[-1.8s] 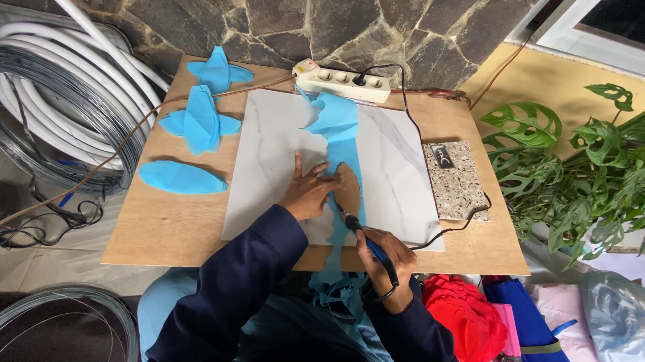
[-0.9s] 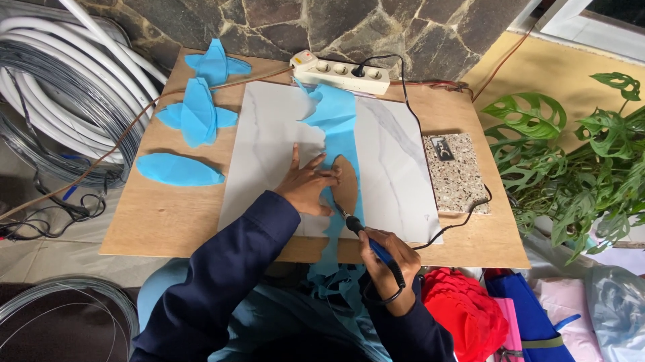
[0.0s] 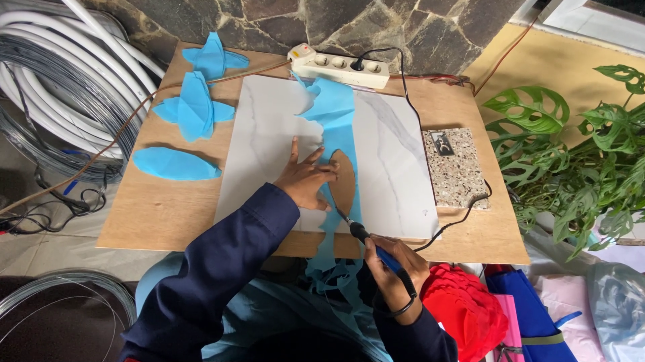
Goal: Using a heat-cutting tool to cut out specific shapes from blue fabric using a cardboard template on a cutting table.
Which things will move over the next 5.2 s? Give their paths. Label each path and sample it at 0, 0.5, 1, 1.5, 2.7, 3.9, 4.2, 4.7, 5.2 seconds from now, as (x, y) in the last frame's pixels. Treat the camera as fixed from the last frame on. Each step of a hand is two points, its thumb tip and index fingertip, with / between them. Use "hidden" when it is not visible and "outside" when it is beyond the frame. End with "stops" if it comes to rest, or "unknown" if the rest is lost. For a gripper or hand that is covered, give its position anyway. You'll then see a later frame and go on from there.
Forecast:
blue and black soldering iron: (376, 248) (382, 255) (387, 260) (435, 242) (412, 223) (443, 231) (500, 187) (457, 167) (463, 163)
left hand: (330, 211)/(336, 183) (334, 215)/(337, 180) (330, 220)/(335, 182) (335, 200)/(331, 188) (347, 204)/(339, 177) (346, 206)/(336, 181) (349, 202)/(342, 176) (348, 202)/(341, 175) (346, 200)/(341, 170)
right hand: (367, 240)/(372, 239) (373, 246)/(376, 246) (378, 252)/(382, 254) (429, 236)/(430, 234) (402, 220)/(403, 225) (435, 227)/(437, 229) (486, 179)/(490, 176) (463, 172)/(450, 165) (395, 235)/(394, 225)

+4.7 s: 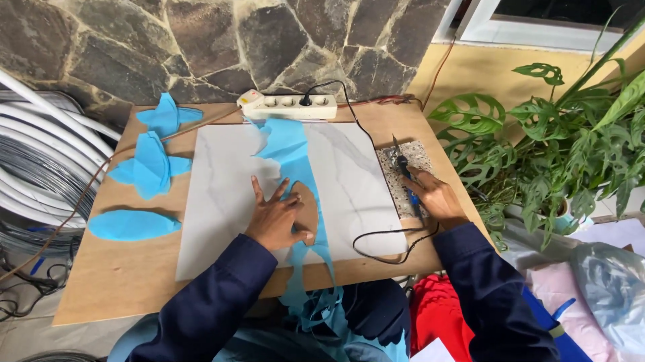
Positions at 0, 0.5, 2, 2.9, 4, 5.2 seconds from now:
blue and black soldering iron: (409, 181) (401, 179) (385, 177) (408, 206) (360, 236) (362, 238)
left hand: (311, 232)/(301, 207) (309, 231)/(301, 202) (309, 231)/(300, 207) (316, 240)/(301, 207) (315, 253)/(302, 209) (315, 253)/(302, 208)
right hand: (417, 184)/(403, 180) (352, 259)/(350, 249) (403, 212)/(400, 214) (422, 228)/(427, 222) (378, 240)/(381, 235) (378, 245)/(379, 241)

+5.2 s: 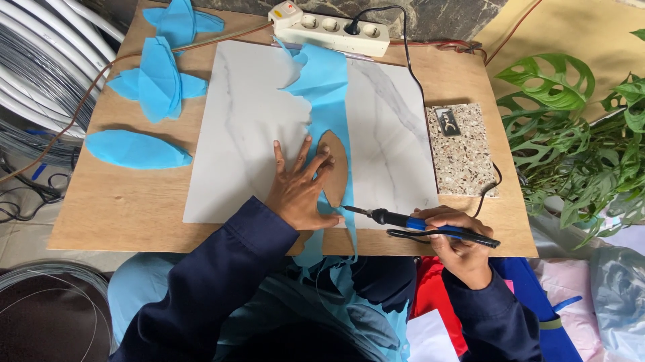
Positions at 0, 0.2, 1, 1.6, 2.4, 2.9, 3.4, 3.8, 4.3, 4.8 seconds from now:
blue and black soldering iron: (413, 222) (417, 223) (416, 221) (411, 221) (491, 163) (460, 145) stops
left hand: (340, 218)/(332, 165) (339, 220)/(333, 165) (339, 216)/(332, 166) (340, 217)/(332, 165) (340, 217)/(334, 165) (339, 217)/(332, 167) (332, 186)/(329, 164) (331, 189)/(327, 166) (330, 188)/(328, 165) (331, 183)/(328, 165)
right hand: (423, 229)/(424, 224) (425, 229)/(427, 224) (426, 224)/(429, 220) (421, 224)/(423, 220) (492, 183)/(487, 180) (473, 169)/(460, 162) (416, 240)/(417, 241) (346, 214)/(349, 214) (332, 204)/(338, 208) (340, 127)/(347, 122)

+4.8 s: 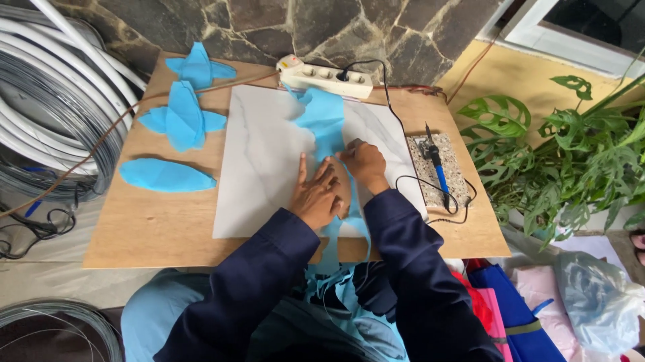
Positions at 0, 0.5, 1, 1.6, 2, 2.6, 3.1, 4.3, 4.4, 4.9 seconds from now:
petal-shaped cardboard template: (341, 186) (341, 186) (341, 186) (341, 186) (341, 186) (341, 186) (341, 186) (341, 186) (341, 186) (339, 167)
long blue fabric strip: (329, 141) (329, 137) (327, 132) (336, 143) (334, 140) (337, 137) (337, 134) (330, 165) (322, 168) (308, 177)
left hand: (343, 199)/(337, 184) (344, 199)/(339, 185) (343, 200)/(340, 185) (341, 196)/(336, 184) (326, 155)/(312, 148) (330, 147)/(326, 148) (333, 144)/(323, 139) (321, 163)/(322, 164) (312, 168)/(315, 164) (313, 203)/(287, 165)
right hand: (345, 153)/(348, 150) (332, 146)/(332, 147) (328, 141)/(330, 120) (344, 179)/(335, 173) (337, 185)/(335, 181) (341, 184)/(338, 181) (341, 184)/(338, 181) (372, 190)/(360, 183) (363, 184)/(358, 180) (336, 182)/(351, 164)

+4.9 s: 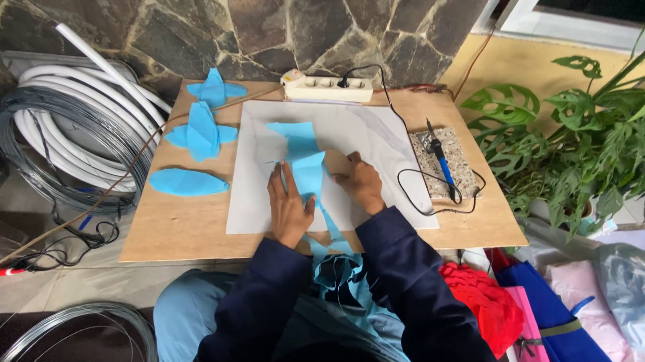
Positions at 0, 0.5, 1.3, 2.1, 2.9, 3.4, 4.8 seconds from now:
petal-shaped cardboard template: (340, 166) (360, 191) (368, 199) (408, 217) (400, 215) (404, 208) (343, 176)
long blue fabric strip: (305, 173) (301, 171) (301, 171) (325, 171) (337, 183) (340, 175) (334, 143)
blue fabric petal: hidden (331, 181) (191, 173) (193, 174) (186, 174) (198, 173) (198, 173)
left hand: (312, 197)/(284, 162) (311, 185)/(330, 203) (170, 165)/(173, 177) (340, 210)/(340, 190) (228, 187)/(234, 172) (350, 203)/(353, 178) (335, 189)/(334, 170)
right hand: (335, 178)/(350, 161) (358, 181)/(359, 198) (366, 188)/(364, 200) (414, 215)/(404, 207) (402, 217)/(398, 202) (405, 209)/(430, 197) (358, 177)/(359, 166)

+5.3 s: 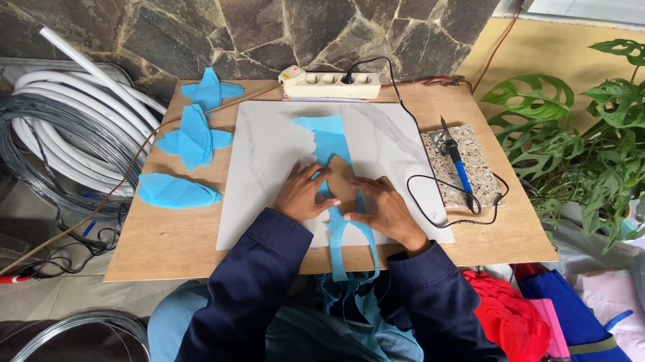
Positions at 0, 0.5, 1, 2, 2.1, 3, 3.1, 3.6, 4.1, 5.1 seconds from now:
right hand: (347, 216)/(349, 186) (344, 219)/(348, 187) (351, 205)/(349, 186) (349, 212)/(347, 194) (348, 212)/(348, 194) (348, 209)/(345, 194) (348, 210)/(345, 194) (347, 210)/(345, 194) (347, 209)/(344, 194) (451, 188)/(454, 181)

